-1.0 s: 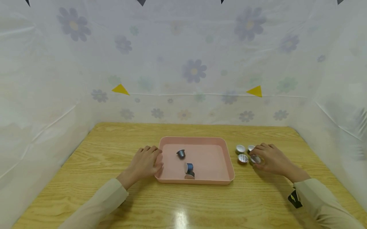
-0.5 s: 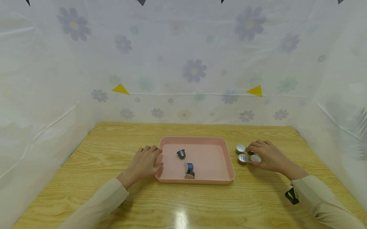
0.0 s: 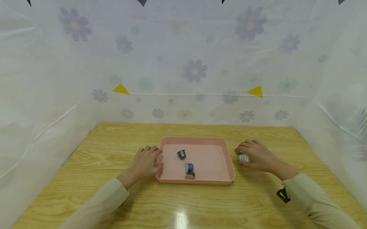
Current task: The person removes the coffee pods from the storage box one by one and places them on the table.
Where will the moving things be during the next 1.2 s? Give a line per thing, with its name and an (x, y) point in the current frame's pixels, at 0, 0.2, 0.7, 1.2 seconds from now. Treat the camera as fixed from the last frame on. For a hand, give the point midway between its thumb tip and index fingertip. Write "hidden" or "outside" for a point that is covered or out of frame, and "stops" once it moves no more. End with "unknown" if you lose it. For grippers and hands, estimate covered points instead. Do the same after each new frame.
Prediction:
right hand: (239, 158) (235, 158) (224, 159) unknown

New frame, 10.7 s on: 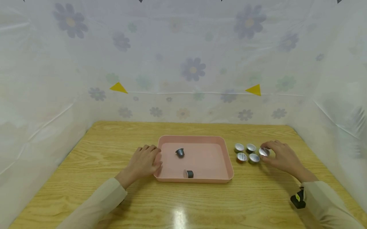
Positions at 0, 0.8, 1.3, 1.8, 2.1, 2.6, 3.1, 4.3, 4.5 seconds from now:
right hand: (262, 154) (265, 158) (265, 158) (265, 158) (266, 158) (266, 156) (259, 154) (236, 156) (232, 157)

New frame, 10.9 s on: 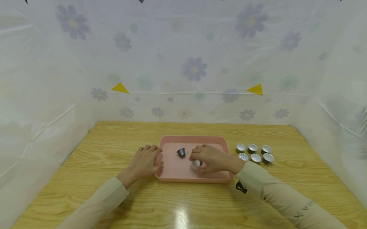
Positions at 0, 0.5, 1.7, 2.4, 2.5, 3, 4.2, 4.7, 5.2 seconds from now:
black coffee pod: (197, 163) (203, 162) (223, 152) (237, 154) (238, 155) (244, 159) (245, 167) stops
right hand: (196, 166) (202, 163) (222, 154) (234, 156) (236, 156) (242, 160) (244, 168) stops

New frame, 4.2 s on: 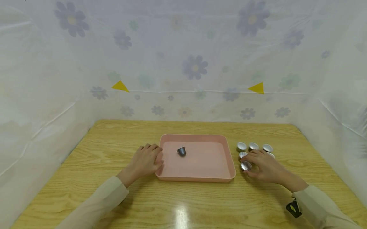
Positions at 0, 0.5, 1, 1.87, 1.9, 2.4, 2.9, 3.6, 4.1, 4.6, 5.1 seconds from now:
right hand: (245, 168) (245, 168) (245, 169) (246, 168) (246, 167) (243, 162) (234, 159) (220, 158) (211, 157) (202, 154) (194, 151)

